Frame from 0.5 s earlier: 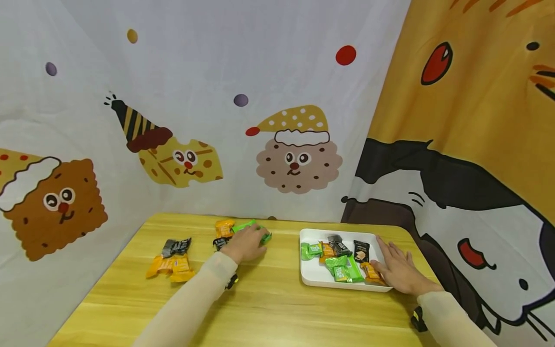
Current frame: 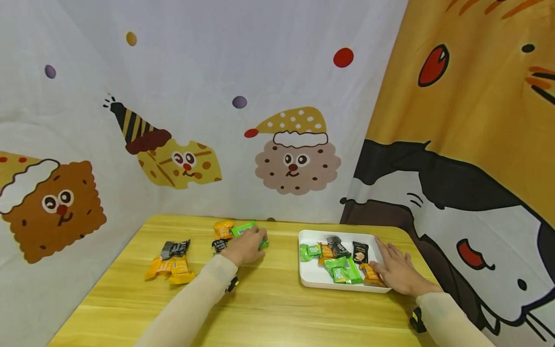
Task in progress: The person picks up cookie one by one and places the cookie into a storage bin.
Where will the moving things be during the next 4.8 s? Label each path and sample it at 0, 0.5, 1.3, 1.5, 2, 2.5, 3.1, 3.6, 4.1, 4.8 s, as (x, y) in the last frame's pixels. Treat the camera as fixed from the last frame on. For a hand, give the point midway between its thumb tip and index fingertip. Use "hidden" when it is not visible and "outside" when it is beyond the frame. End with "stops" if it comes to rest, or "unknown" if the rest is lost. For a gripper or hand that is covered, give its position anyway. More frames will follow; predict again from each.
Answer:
small green cookie packet: (263, 244) (260, 247) (260, 247) (260, 247) (261, 246) (264, 245) (280, 243) (294, 246) (306, 254) (314, 265)
left hand: (267, 249) (264, 251) (264, 250) (264, 250) (264, 249) (270, 248) (285, 245) (300, 249) (313, 259) (320, 270)

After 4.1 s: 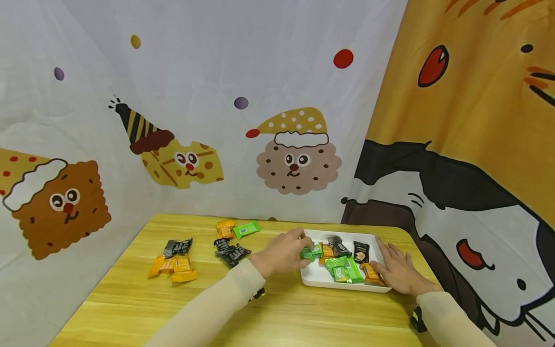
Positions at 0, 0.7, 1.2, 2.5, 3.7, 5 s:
small green cookie packet: (307, 254) (315, 264) (322, 272) (317, 270) stops
left hand: (313, 258) (320, 269) (327, 275) (287, 260) (244, 260) (243, 261)

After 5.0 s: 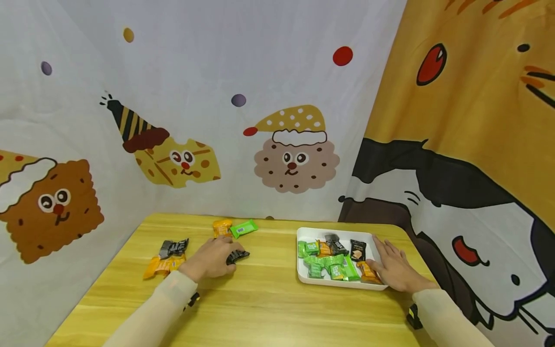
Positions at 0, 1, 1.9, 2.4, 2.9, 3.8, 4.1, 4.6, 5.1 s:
black cookie packet: (237, 256) (243, 254) (251, 251) (260, 250) (274, 248) (290, 246) (297, 249) (307, 256) (316, 260)
left hand: (241, 261) (247, 257) (255, 255) (266, 254) (279, 251) (296, 249) (303, 252) (314, 260) (322, 264)

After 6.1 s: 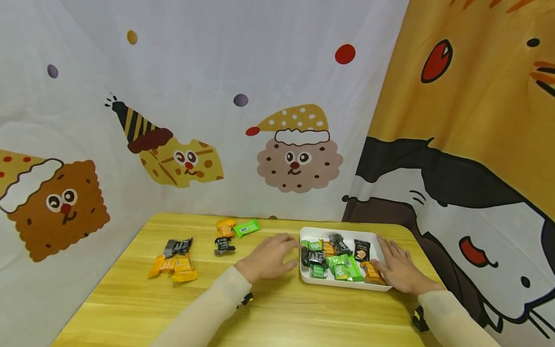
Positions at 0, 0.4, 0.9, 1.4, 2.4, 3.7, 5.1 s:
black cookie packet: (224, 246) (224, 246) (224, 246) (224, 246) (225, 247) (227, 247) (241, 244)
left hand: (301, 256) (281, 250) (259, 248) (238, 247) (229, 248) (231, 247) (245, 245)

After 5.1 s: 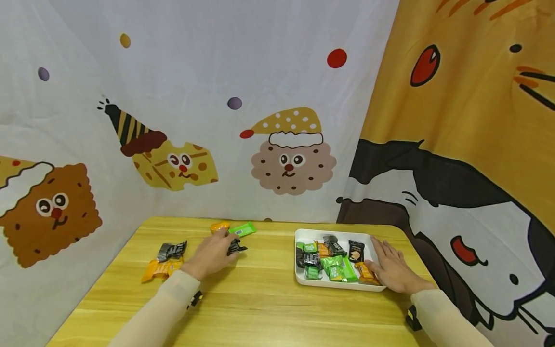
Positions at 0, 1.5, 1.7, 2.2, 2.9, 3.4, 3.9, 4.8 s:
black cookie packet: (236, 247) (296, 240) (301, 240) (309, 241) stops
left hand: (240, 247) (302, 241) (308, 241) (316, 242) (300, 238) (273, 236) (256, 238) (252, 238)

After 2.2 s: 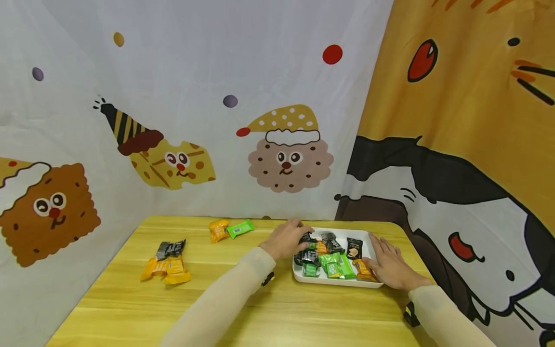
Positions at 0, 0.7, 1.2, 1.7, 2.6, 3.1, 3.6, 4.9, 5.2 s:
left hand: (314, 239) (297, 236) (271, 234) (254, 236) (250, 236) (248, 236) (248, 237) (250, 238) (253, 238)

